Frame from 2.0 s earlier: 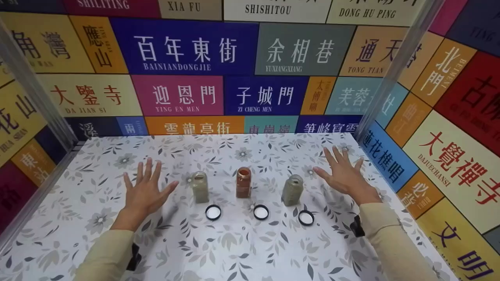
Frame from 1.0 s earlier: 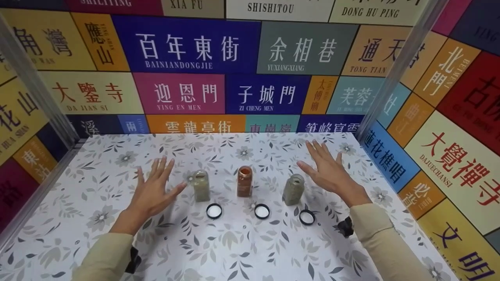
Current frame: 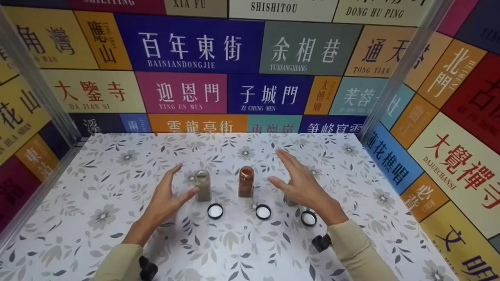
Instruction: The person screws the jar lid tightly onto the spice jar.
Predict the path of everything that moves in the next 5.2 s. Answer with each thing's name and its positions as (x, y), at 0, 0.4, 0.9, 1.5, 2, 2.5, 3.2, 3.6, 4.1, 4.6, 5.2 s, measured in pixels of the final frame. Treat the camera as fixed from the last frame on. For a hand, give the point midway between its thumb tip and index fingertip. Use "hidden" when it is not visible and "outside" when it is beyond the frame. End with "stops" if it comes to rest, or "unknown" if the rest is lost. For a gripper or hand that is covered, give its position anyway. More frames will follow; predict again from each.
black jar lid with white liner: (216, 211) (216, 211) (216, 211) (216, 211) (216, 211) (216, 211) (214, 211) (215, 210) (219, 203) (217, 184) (208, 170)
left hand: (194, 172) (195, 174) (199, 177) (202, 175) (206, 176) stops
right hand: (278, 160) (266, 166) (246, 177) (233, 187) (223, 191) (217, 197) (215, 207) (216, 209) (221, 201) (217, 180) (209, 164)

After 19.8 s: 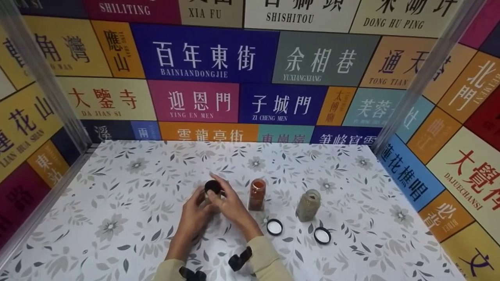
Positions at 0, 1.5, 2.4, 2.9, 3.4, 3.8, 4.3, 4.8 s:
left hand: (218, 191) (218, 191) (220, 191) (220, 191) (217, 189) (218, 185) (220, 180) (226, 178)
right hand: (215, 179) (213, 180) (214, 181) (215, 180) (215, 178) (220, 173) (228, 168) (251, 164)

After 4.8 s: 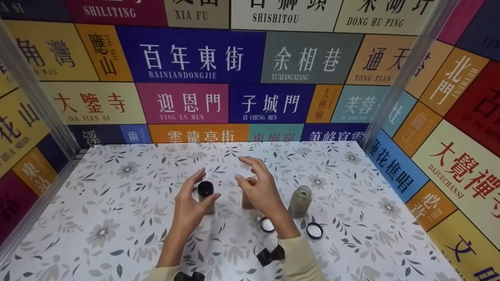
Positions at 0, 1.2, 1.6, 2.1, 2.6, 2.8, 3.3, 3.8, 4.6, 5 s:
black jar lid with white liner: (266, 225) (266, 225) (266, 225) (266, 225) (268, 224) (268, 224) (266, 225) (270, 218) (267, 199) (264, 189)
left hand: (218, 178) (248, 197) (250, 193) (253, 189) (258, 186) stops
right hand: (242, 162) (274, 181) (273, 193) (268, 206) (267, 221) (266, 223) (267, 224) (270, 215) (269, 194) (265, 186)

